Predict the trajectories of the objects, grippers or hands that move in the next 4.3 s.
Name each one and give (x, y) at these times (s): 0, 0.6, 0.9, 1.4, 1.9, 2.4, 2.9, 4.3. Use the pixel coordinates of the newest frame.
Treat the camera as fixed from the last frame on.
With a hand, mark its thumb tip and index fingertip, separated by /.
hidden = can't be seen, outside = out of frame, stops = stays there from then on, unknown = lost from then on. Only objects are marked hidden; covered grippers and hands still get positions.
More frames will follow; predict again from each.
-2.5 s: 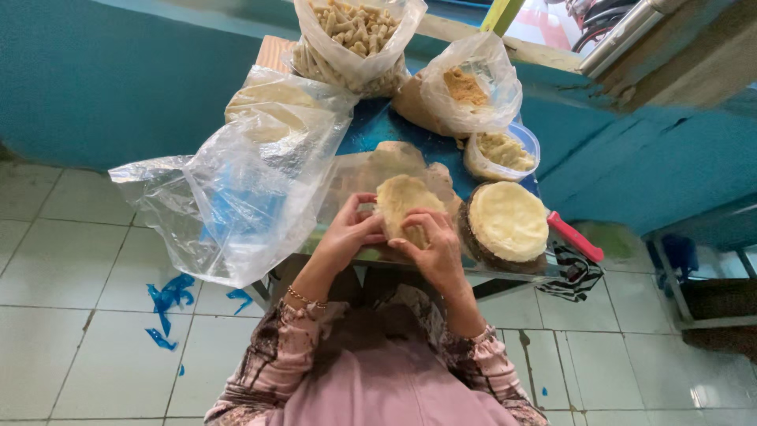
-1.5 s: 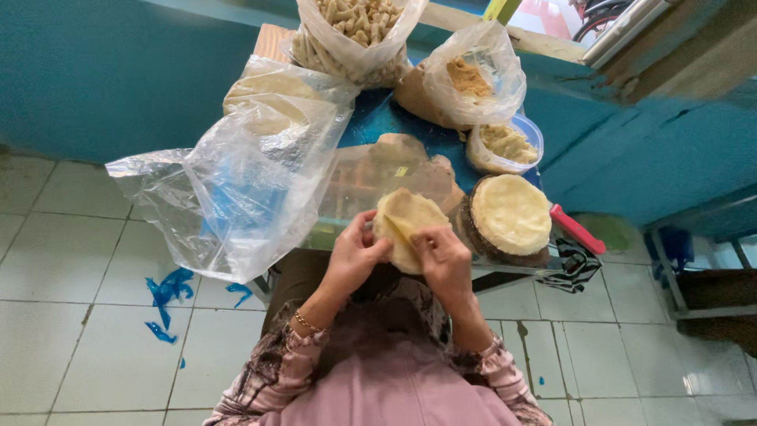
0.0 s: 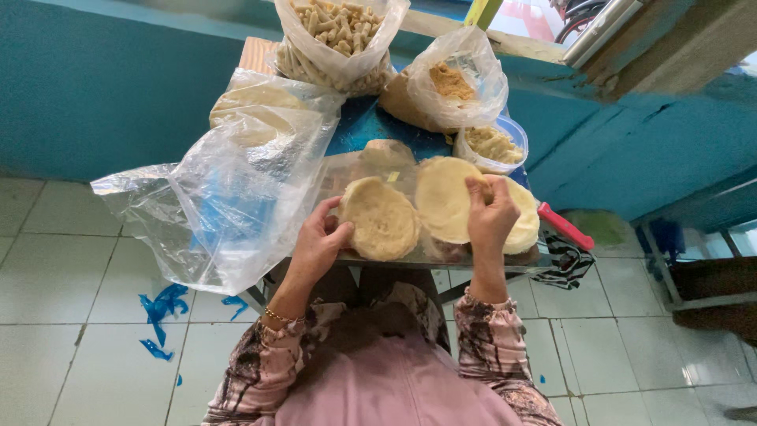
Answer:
stack of round pastry wrappers: (380, 219) (362, 207) stops
thin pastry wrapper with a hole: (448, 199) (385, 241) (397, 243) (390, 232) (390, 234) (393, 237) (391, 237) (400, 258)
left hand: (351, 224)/(347, 198) (334, 216)/(389, 212) (367, 237)/(397, 233) (378, 266)/(386, 264) (379, 270)/(385, 268) (382, 270)/(378, 268) (383, 268)/(379, 261) (380, 260)/(378, 249)
right hand: (469, 178)/(479, 180) (392, 270)/(397, 247) (426, 219)/(423, 219) (388, 268)/(391, 257) (387, 269)/(391, 256) (400, 259)/(400, 256) (394, 262)/(396, 254) (416, 260)/(424, 263)

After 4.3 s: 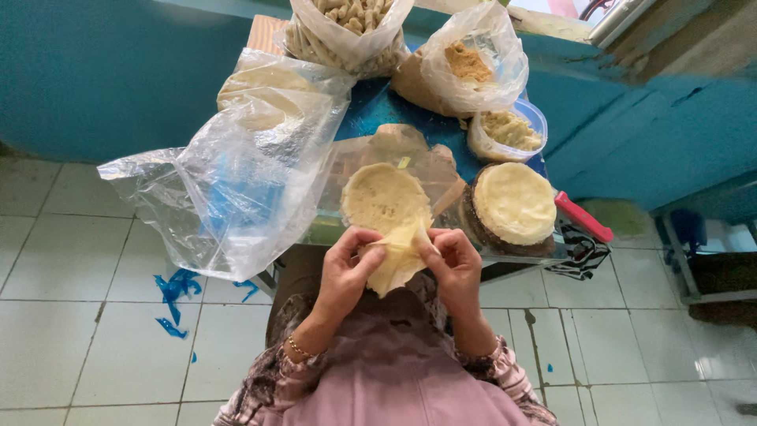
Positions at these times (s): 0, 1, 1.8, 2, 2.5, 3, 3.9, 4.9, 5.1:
thin pastry wrapper with a hole: (407, 246) (436, 247) (424, 254) (445, 256) (437, 257) (491, 234) (451, 264) (418, 232) (418, 265)
thin round pastry wrapper: (390, 263) (381, 248) (400, 279) (397, 278) (402, 239) (403, 189) (386, 189) stops
left hand: (386, 248)/(384, 236) (353, 243)/(355, 240) (397, 255)/(402, 249) (406, 253)/(405, 251) (392, 226)/(393, 220) (384, 154)/(381, 158) (434, 253)/(439, 241) (423, 246)/(424, 240) (424, 250)/(424, 246)
right hand: (423, 249)/(432, 251) (468, 227)/(469, 227) (440, 260)/(452, 248) (459, 252)/(466, 239) (447, 236)/(448, 231) (524, 217)/(519, 218) (451, 258)/(465, 249) (429, 261)/(437, 242) (436, 254)/(441, 245)

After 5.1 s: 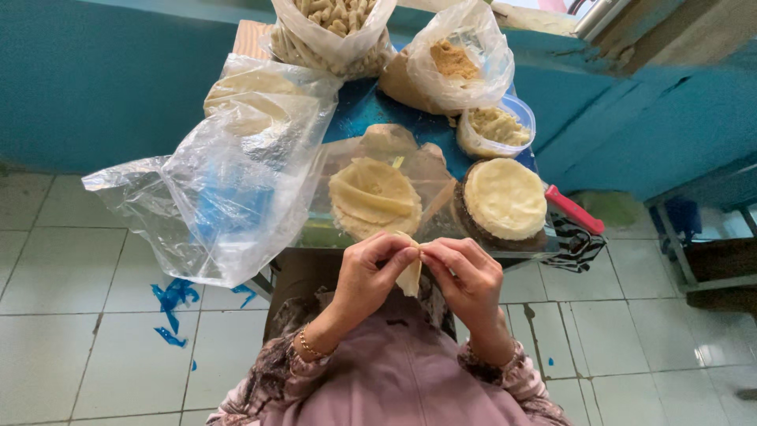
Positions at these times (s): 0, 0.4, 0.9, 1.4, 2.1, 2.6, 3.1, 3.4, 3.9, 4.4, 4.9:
thin pastry wrapper with a hole: (408, 266) (412, 257) (411, 277) (406, 273) (402, 275) (402, 277) (390, 278) (397, 279) (401, 256) (400, 261) (387, 269)
left hand: (414, 251)/(414, 247) (408, 262)/(408, 255) (406, 266)/(407, 259) (405, 272)/(407, 264) (406, 255)/(397, 255) (411, 263)/(402, 248) (408, 261)/(409, 259) (405, 262)/(398, 258) (404, 265)/(401, 259) (406, 260)/(402, 250) (394, 254)/(396, 256)
right hand: (426, 254)/(431, 245) (418, 259)/(421, 248) (423, 262)/(422, 253) (422, 259)/(422, 253) (419, 256)/(423, 245) (421, 254)/(422, 245) (425, 258)/(416, 244) (419, 267)/(403, 250) (416, 265)/(413, 253) (418, 259)/(417, 250) (443, 210)/(439, 208)

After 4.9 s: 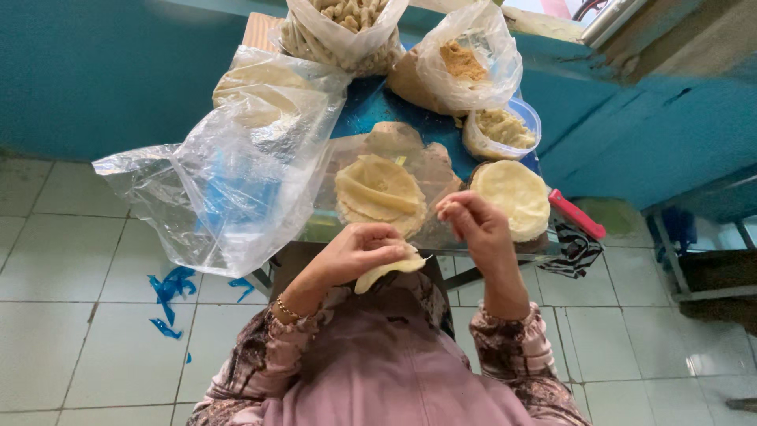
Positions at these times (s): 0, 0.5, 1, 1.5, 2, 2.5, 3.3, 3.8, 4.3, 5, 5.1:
thin pastry wrapper with a hole: (392, 265) (407, 235) (411, 251) (480, 245) (510, 200) (510, 193) (510, 192) (513, 189) (525, 193) (513, 192) (513, 191)
left hand: (399, 251)/(401, 253) (402, 229)/(399, 226) (420, 230)/(421, 226) (482, 216)/(478, 219) (511, 164)/(522, 143) (486, 202)/(493, 194) (457, 226)/(463, 218) (470, 210)/(490, 189) (527, 170)/(525, 162) (505, 151)/(509, 145) (498, 155)/(507, 144)
right hand: (449, 209)/(445, 207) (475, 77)/(471, 74) (436, 241)/(428, 218) (496, 230)/(498, 225) (529, 167)/(534, 167) (533, 167)/(537, 166) (501, 189)/(504, 181) (502, 211)/(502, 200) (568, 164)/(573, 158) (542, 169)/(548, 159) (541, 172)/(556, 156)

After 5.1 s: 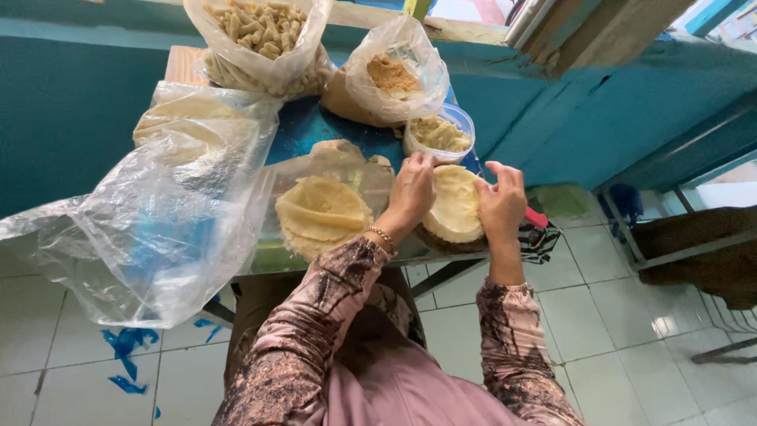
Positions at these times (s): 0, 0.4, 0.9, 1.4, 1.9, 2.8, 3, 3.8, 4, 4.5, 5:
thin round pastry wrapper: (323, 209) (326, 212) (332, 206) (387, 247) (419, 266) (482, 158) (452, 192) (449, 202) stops
left hand: (434, 169)/(440, 157) (317, 211)/(320, 205) (317, 210)/(310, 198) (359, 226)/(366, 230) (401, 278)/(413, 259) (458, 162)/(460, 158) (427, 205)/(433, 202) (394, 237)/(412, 207) (310, 219)/(292, 195) (301, 225)/(311, 210) (308, 246)/(311, 224)
right hand: (477, 180)/(489, 164) (360, 246)/(359, 239) (351, 197)/(355, 196) (410, 225)/(407, 218) (437, 230)/(425, 221) (503, 175)/(506, 169) (474, 221)/(473, 212) (478, 235)/(470, 219) (423, 235)/(421, 225) (337, 232)/(340, 215) (323, 254)/(326, 242)

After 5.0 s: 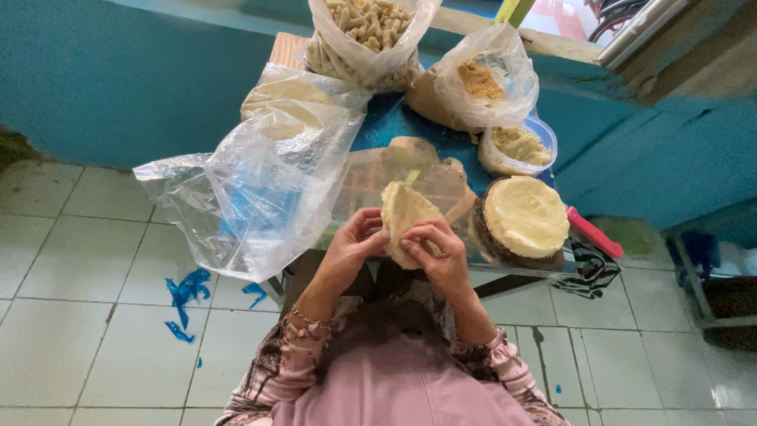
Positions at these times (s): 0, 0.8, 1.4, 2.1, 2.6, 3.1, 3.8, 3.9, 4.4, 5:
left hand: (387, 234)/(390, 214) (397, 238)/(400, 229) (396, 241)/(395, 229) (401, 251)/(398, 229) (402, 254)/(399, 230) (404, 255)/(396, 233) (407, 257)/(401, 237) (410, 258)/(404, 237) (409, 241)/(400, 228) (398, 226)/(387, 207)
right hand: (401, 244)/(405, 233) (424, 242)/(423, 241) (412, 259)/(418, 246) (414, 253)/(419, 245) (413, 254)/(420, 248) (415, 253)/(417, 246) (423, 251)/(421, 246) (413, 268)/(429, 248) (422, 233)/(424, 219) (427, 206)/(432, 204)

